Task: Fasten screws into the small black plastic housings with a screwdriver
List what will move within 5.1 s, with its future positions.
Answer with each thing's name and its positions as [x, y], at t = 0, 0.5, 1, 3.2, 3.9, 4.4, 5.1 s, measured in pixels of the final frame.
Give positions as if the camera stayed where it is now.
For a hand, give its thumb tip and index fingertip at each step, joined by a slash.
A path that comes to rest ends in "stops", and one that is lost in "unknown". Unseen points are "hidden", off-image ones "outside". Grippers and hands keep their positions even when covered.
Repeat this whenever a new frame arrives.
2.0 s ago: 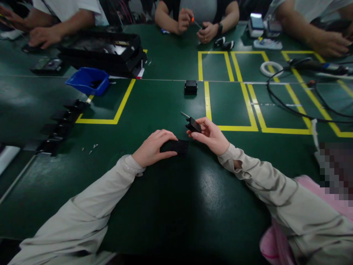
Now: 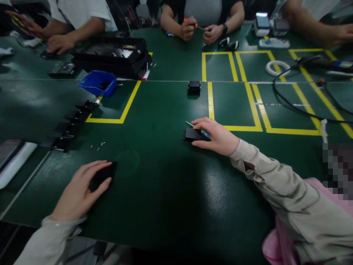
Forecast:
small screwdriver: [200, 130] [197, 130] [196, 128] [200, 128] [200, 100] [191, 75] [188, 113]
black plastic housing: [194, 135] [190, 137] [185, 144] hidden hidden [34, 180] [34, 180]
black plastic housing: [194, 88] [194, 88] [194, 88] [194, 88] [194, 88] [192, 90] [188, 118]
right hand: [193, 144]/[193, 132] [190, 146]/[191, 135] [185, 153]/[185, 140] [203, 131]/[204, 129] [202, 104]/[203, 101] [192, 79]/[189, 75] [188, 116]/[184, 109]

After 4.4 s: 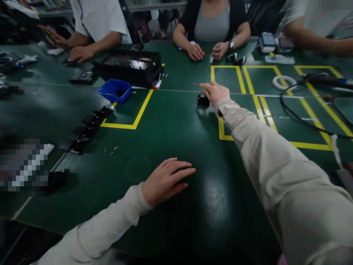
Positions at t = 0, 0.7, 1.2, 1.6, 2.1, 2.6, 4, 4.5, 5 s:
small screwdriver: [203, 87] [199, 122] [199, 137] [199, 137] [198, 141] [192, 167] [194, 182] stops
black plastic housing: [204, 100] [200, 127] [199, 137] [200, 137] [199, 142] [193, 162] [194, 171] stops
black plastic housing: [104, 113] [104, 113] [104, 113] [111, 113] [119, 111] [163, 112] [199, 122] stops
black plastic housing: [94, 122] [94, 122] [94, 122] hidden hidden hidden [199, 136] stops
black plastic housing: [85, 133] [85, 133] [85, 133] hidden hidden hidden [198, 151] stops
black plastic housing: [76, 146] [76, 146] [76, 146] [76, 146] [76, 146] [76, 146] [76, 146] [76, 146] [98, 133]
left hand: [184, 183]/[194, 171] [136, 141]/[136, 127] [94, 124]/[92, 114] unknown
right hand: [204, 90]/[201, 86] [200, 125]/[195, 118] [201, 139]/[196, 128] [201, 139]/[196, 128] [200, 144]/[195, 132] [193, 169]/[186, 154] [192, 183]/[183, 168] stops

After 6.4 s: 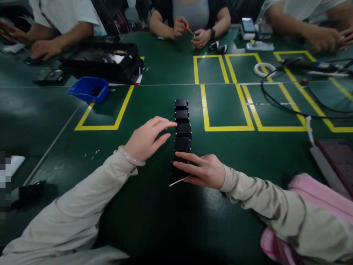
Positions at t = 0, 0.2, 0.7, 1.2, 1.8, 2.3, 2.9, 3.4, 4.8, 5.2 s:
small screwdriver: [184, 179] [202, 144] [190, 144] [204, 138] [214, 166] [211, 164] [208, 164] [204, 170] [202, 169] [200, 170]
left hand: [170, 135]/[177, 126] [176, 169]/[178, 154] [186, 171]/[188, 159] stops
right hand: [184, 178]/[174, 163] [199, 149]/[192, 141] [193, 150]/[190, 151] [206, 141]/[207, 139] [204, 161]/[213, 169] [201, 162]/[210, 168] [200, 163]/[206, 167] [195, 170]/[202, 172] [200, 169]/[195, 170] [199, 171]/[195, 171]

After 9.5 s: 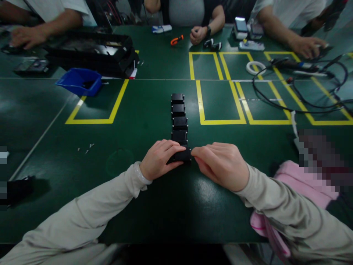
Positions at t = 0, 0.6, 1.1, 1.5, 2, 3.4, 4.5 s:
small screwdriver: [199, 157] [198, 156] [199, 156] [199, 156] [198, 154] [198, 155] [190, 139]
left hand: [184, 162]/[184, 149] [184, 163]/[184, 150] [184, 162]/[184, 150] [184, 162]/[184, 150] [183, 162]/[184, 150] [183, 162]/[184, 149] [180, 153]/[181, 142]
right hand: [198, 156]/[195, 160] [196, 156]/[196, 161] [194, 158]/[196, 161] [196, 157]/[198, 162] [198, 152]/[196, 157] [197, 156]/[194, 158] [189, 138]/[188, 138]

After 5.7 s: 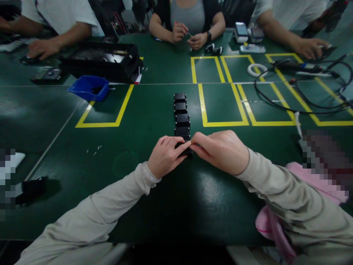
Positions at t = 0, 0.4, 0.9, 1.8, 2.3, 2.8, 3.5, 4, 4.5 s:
right hand: [190, 145]/[195, 144] [191, 143]/[197, 144] [195, 139]/[195, 140] [194, 141]/[194, 142] [193, 143]/[196, 144] [197, 141]/[194, 141] [197, 142]/[194, 143] [194, 144]/[197, 143] [197, 143]/[194, 143]

